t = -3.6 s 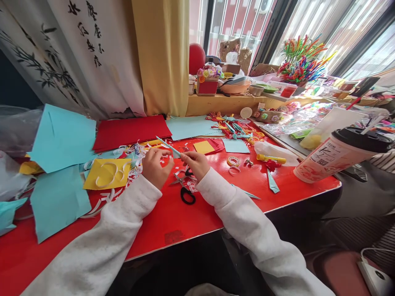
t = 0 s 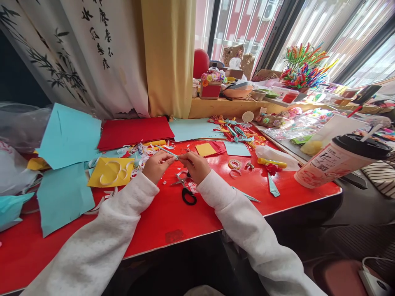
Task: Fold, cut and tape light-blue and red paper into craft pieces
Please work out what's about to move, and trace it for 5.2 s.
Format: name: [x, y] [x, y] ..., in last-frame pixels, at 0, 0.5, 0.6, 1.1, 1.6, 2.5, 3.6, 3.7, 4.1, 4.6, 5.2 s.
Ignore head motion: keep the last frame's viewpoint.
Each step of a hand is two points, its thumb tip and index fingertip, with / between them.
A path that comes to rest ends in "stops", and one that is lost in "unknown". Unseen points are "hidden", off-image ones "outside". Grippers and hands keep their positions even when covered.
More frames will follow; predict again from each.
left hand: [175, 158]/[177, 159] [175, 160]/[176, 161] [176, 160]/[176, 161] [175, 160]/[177, 161] [175, 161]/[176, 161] [172, 158]/[172, 152] [171, 156]/[171, 153] [171, 156]/[171, 154] [172, 156]/[171, 154] [171, 155]/[169, 154] [171, 155]/[169, 149]
right hand: [182, 159]/[178, 161] [180, 161]/[178, 162] [181, 161]/[178, 162] [180, 161]/[179, 161] [181, 161]/[179, 160] [184, 153]/[184, 154] [180, 158]/[177, 159] stops

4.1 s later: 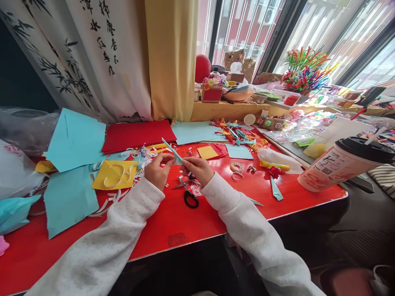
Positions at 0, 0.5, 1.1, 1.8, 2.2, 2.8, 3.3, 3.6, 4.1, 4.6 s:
light-blue rolled paper stick: [175, 152] [174, 154] [176, 153] [175, 153] [176, 153] [186, 147] [178, 160] [177, 166] [177, 164] [185, 160]
left hand: [175, 159]/[174, 157] [174, 158]/[171, 158] [174, 158]/[172, 152] [171, 161]/[173, 155] [172, 163]/[174, 156] [180, 173]/[183, 172] [173, 164]/[179, 153] [173, 168]/[177, 165] [175, 164]/[175, 165] [178, 163]/[177, 164]
right hand: [183, 161]/[179, 163] [183, 162]/[178, 163] [183, 161]/[179, 163] [183, 161]/[179, 163] [184, 160]/[180, 162] [191, 154]/[188, 157] [185, 161]/[183, 168] [181, 167]/[181, 173] [186, 158]/[185, 163] [183, 161]/[183, 163]

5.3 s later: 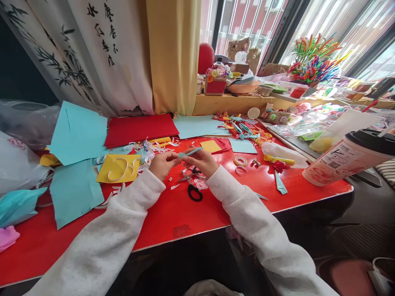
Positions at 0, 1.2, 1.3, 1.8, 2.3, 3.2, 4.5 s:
light-blue rolled paper stick: [186, 155] [185, 164] [184, 162] [177, 158] [174, 157] [187, 178] [270, 228]
left hand: [185, 160]/[183, 159] [190, 167]/[186, 165] [188, 166]/[183, 165] [182, 157]/[177, 161] [176, 154]/[174, 155] [181, 155]/[179, 159] [247, 191]/[250, 187]
right hand: [185, 157]/[185, 156] [186, 157]/[187, 153] [187, 156]/[186, 148] [181, 167]/[180, 166] [177, 175]/[178, 177] [177, 173]/[181, 176] [277, 235]/[262, 223]

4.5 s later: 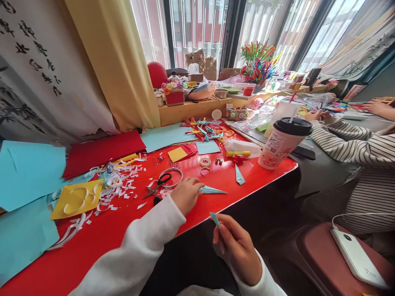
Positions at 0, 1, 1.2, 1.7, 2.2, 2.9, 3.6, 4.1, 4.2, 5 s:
light-blue rolled paper stick: [217, 222] [179, 186] [177, 186] [179, 188] [178, 188] [180, 207] [234, 225] [269, 227] [264, 226] [172, 195]
light-blue folded paper leaf: [211, 190] [168, 172] [168, 171] [170, 175] [170, 175] [165, 174] [232, 182] [268, 191] [263, 190] [157, 169]
light-blue folded paper leaf: [239, 176] [239, 176] [239, 176] [239, 176] [239, 176] [239, 176] [235, 171] [233, 168] [231, 168] [130, 159]
left hand: [202, 192]/[206, 187] [169, 175]/[173, 174] [168, 175]/[173, 175] [170, 178]/[176, 177] [170, 178]/[175, 179] [171, 180]/[172, 177] [202, 184]/[201, 185] [241, 178]/[240, 180] [236, 178]/[236, 179] [129, 160]/[127, 155]
right hand: [221, 227]/[211, 219] [180, 187]/[179, 182] [179, 186]/[180, 176] [179, 186]/[177, 181] [178, 187]/[177, 182] [175, 193]/[174, 180] [230, 197]/[229, 195] [270, 204]/[273, 192] [264, 205]/[266, 192] [161, 177]/[160, 174]

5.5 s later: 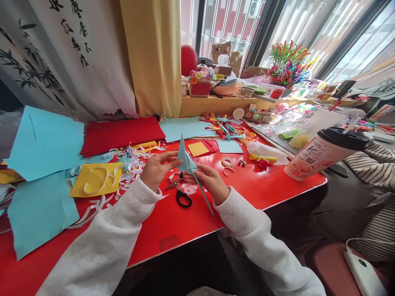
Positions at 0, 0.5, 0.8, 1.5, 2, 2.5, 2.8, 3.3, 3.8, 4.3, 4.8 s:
light-blue rolled paper stick: [202, 192] [203, 192] [202, 191] [203, 194] [205, 194] [205, 196] [205, 197] [202, 197] [201, 198] [203, 196] [203, 204]
light-blue folded paper leaf: [189, 163] [191, 162] [189, 161] [191, 165] [189, 165] [189, 165] [189, 166] [188, 166] [187, 165] [187, 168] [186, 173]
light-blue folded paper leaf: [182, 153] [184, 157] [179, 153] [186, 160] [187, 163] [188, 164] [187, 165] [186, 165] [185, 165] [183, 164] [181, 169]
left hand: [184, 162]/[182, 153] [185, 160]/[183, 159] [181, 159]/[180, 158] [186, 164]/[183, 162] [185, 164]/[185, 162] [187, 166]/[186, 165] [187, 166]/[186, 166] [186, 167]/[185, 167] [186, 167]/[185, 170] [186, 164]/[180, 164] [186, 162]/[183, 165]
right hand: [193, 171]/[190, 165] [194, 170]/[192, 165] [194, 170]/[192, 166] [193, 171]/[192, 167] [195, 169]/[191, 167] [195, 169]/[191, 167] [195, 168]/[190, 166] [192, 171]/[189, 168] [192, 172]/[189, 170] [192, 172]/[188, 169] [185, 179]/[181, 178]

